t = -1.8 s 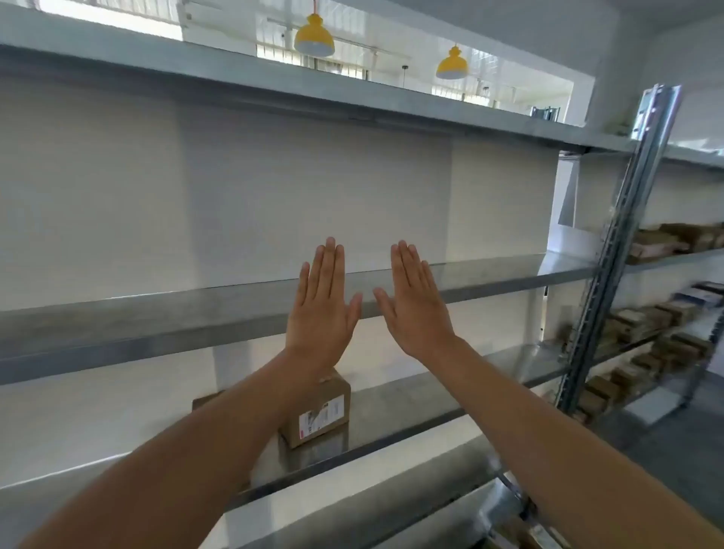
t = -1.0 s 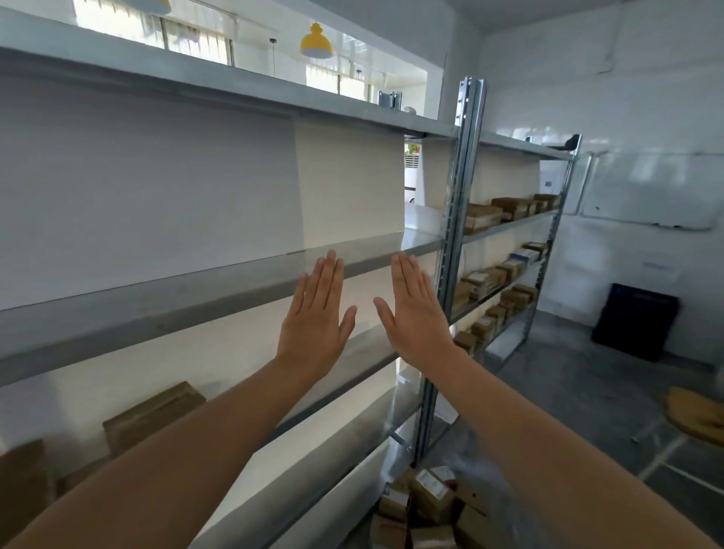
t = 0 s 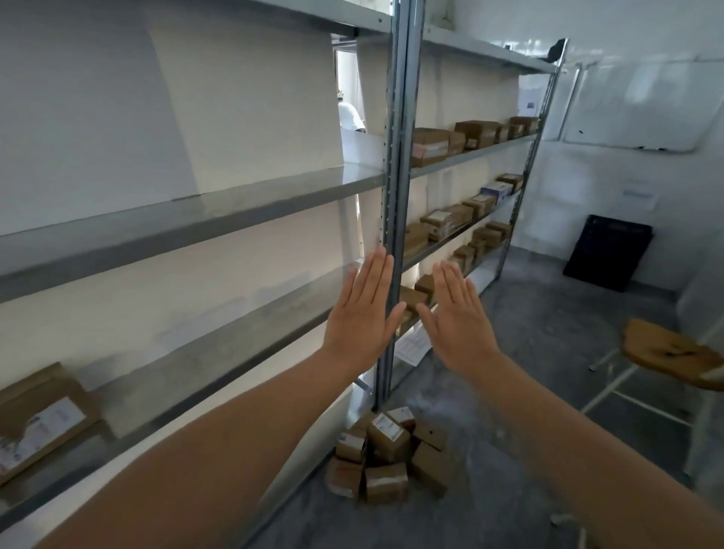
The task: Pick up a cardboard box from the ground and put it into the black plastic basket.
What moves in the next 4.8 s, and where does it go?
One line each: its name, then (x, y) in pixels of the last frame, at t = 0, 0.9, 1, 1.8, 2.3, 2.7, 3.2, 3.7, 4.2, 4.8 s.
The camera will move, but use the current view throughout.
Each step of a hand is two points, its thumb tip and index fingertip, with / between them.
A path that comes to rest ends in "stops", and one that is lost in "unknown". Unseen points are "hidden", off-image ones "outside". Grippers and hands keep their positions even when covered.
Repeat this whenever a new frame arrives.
left hand: (402, 302)/(385, 258) (380, 267)/(369, 235) (383, 265)/(371, 233) (457, 250)/(445, 219) (483, 261)/(468, 235) (459, 252)/(445, 232) (410, 247)/(397, 226) (402, 270)/(389, 255) (413, 304)/(400, 293) (390, 367)/(381, 368)
right hand: (420, 303)/(441, 266) (392, 262)/(417, 235) (386, 263)/(417, 237) (457, 249)/(475, 226) (478, 262)/(492, 238) (456, 254)/(468, 231) (411, 248)/(421, 234) (402, 268)/(408, 254) (413, 307)/(416, 294) (398, 360)/(399, 351)

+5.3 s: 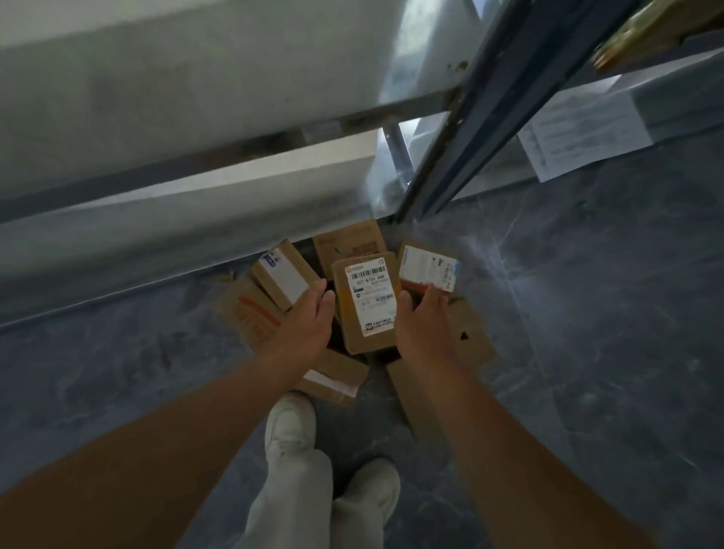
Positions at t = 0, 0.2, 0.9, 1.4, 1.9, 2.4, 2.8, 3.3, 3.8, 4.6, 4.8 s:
cardboard box with large white shipping label: (369, 301) (368, 302) (359, 277) hidden hidden hidden hidden hidden hidden hidden hidden
left hand: (331, 291)/(335, 285) (338, 302)/(350, 311) (307, 282)/(328, 297) unknown
right hand: (403, 289)/(429, 283) (396, 282)/(408, 288) (391, 255)/(383, 270) unknown

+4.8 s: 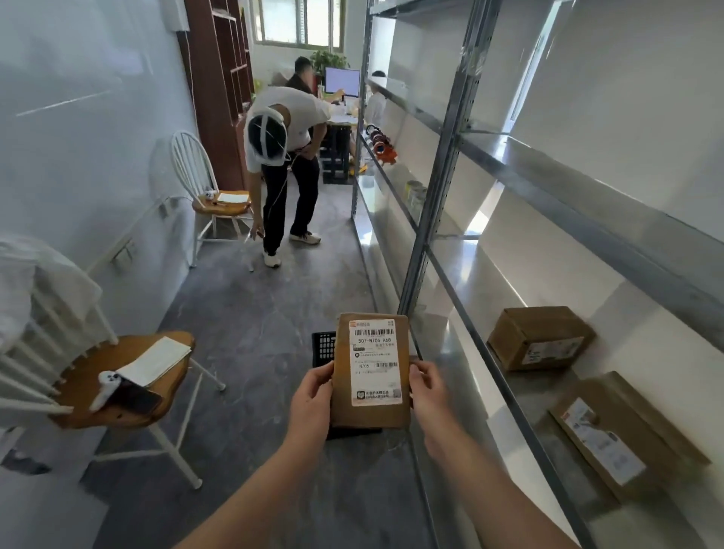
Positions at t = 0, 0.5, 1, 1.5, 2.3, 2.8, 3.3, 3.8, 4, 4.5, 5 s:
cardboard box with large white shipping label: (372, 370) (350, 326) (319, 299) (318, 281) (346, 251) (324, 241) (311, 216) (310, 219) (323, 218) (338, 217) (340, 235)
left hand: (331, 381)/(342, 364) (317, 339)/(327, 325) (291, 311)/(301, 301) (291, 293)/(299, 284) (320, 261)/(324, 255) (300, 253)/(304, 246) (290, 227)/(295, 221) (290, 232)/(296, 227) (304, 229)/(308, 224) (317, 229)/(320, 225) (319, 248)/(322, 243)
right hand: (413, 367)/(404, 364) (391, 328)/(381, 325) (359, 303)/(352, 301) (353, 284)/(347, 282) (371, 257)/(365, 256) (349, 244)/(344, 244) (336, 221)/(332, 221) (335, 226)/(330, 223) (348, 224)/(344, 223) (358, 223)/(354, 222) (359, 242)/(354, 242)

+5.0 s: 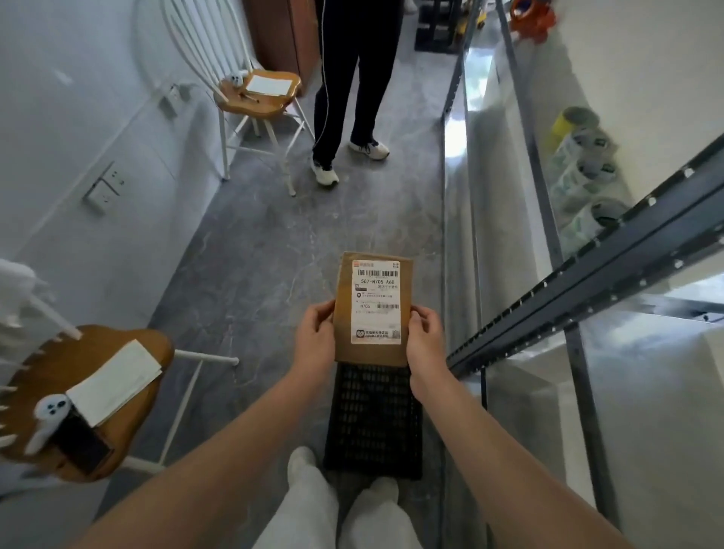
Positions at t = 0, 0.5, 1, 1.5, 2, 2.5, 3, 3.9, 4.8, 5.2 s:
cardboard box with large white shipping label: (373, 309) (381, 334) (372, 373) (367, 369) (359, 362) (360, 354) (360, 354) (360, 354) hidden hidden
left hand: (327, 320)/(336, 303) (350, 331)/(354, 323) (350, 375)/(351, 363) (357, 379)/(351, 371) (364, 365)/(355, 360) (359, 353)/(359, 347) (355, 270)/(348, 249) (411, 99)/(409, 32) (686, 406)/outside unknown
right hand: (418, 314)/(408, 306) (414, 345)/(409, 336) (394, 382)/(392, 377) (385, 370)/(382, 368) (364, 361)/(374, 361) (361, 353)/(370, 344) (388, 281)/(404, 263) (456, 99)/(515, 49) (704, 431)/outside unknown

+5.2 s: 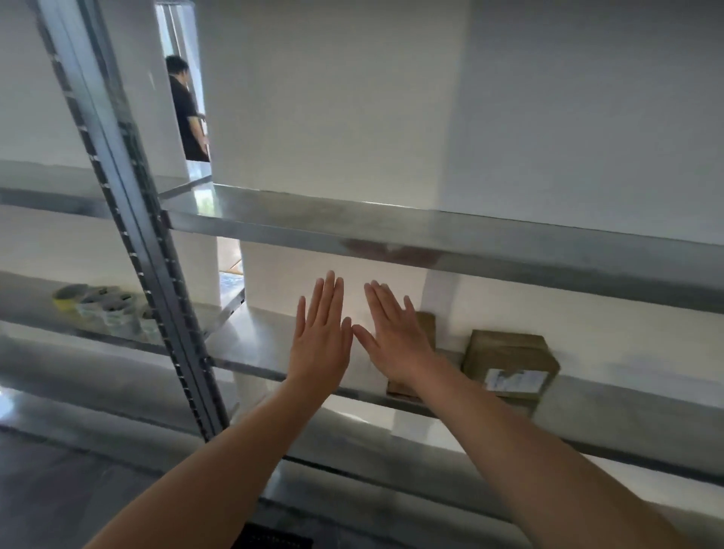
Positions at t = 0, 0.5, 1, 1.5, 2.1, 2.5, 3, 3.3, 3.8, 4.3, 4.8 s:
left hand: (348, 319)/(335, 283) (568, 367)/(549, 318) outside outside outside outside outside outside outside outside outside
right hand: (354, 324)/(368, 284) (565, 372)/(579, 330) outside outside outside outside outside outside outside outside outside

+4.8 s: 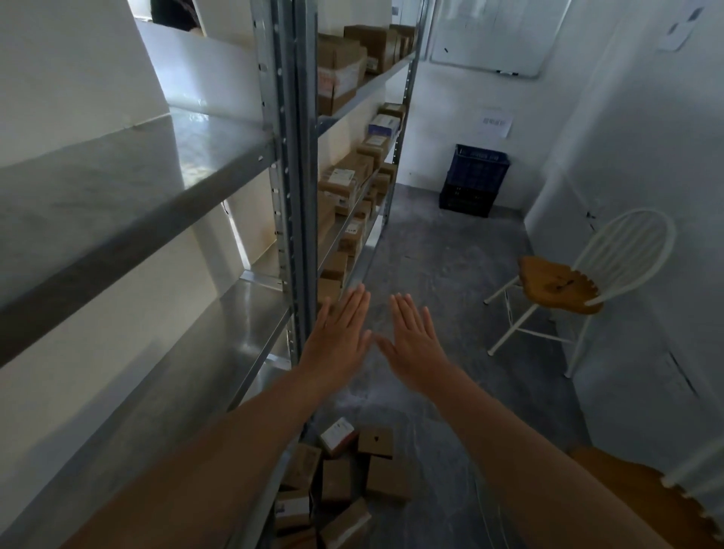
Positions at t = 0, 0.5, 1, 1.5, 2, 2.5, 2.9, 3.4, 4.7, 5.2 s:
oblong cardboard box with white tape strip: (345, 525) (345, 525) (345, 525) (345, 525) (345, 525) (347, 531) (353, 510) (330, 445) (186, 533) hidden
left hand: (370, 327)/(364, 289) (347, 313)/(336, 282) (356, 325)/(337, 303) (324, 419)/(304, 410) unknown
right hand: (373, 331)/(395, 296) (351, 314)/(361, 283) (359, 327)/(360, 299) (359, 404)/(355, 384) (365, 471)/(362, 455) (352, 502)/(357, 498) (363, 490)/(367, 485) (354, 426)/(349, 425) (166, 393)/(107, 381) unknown

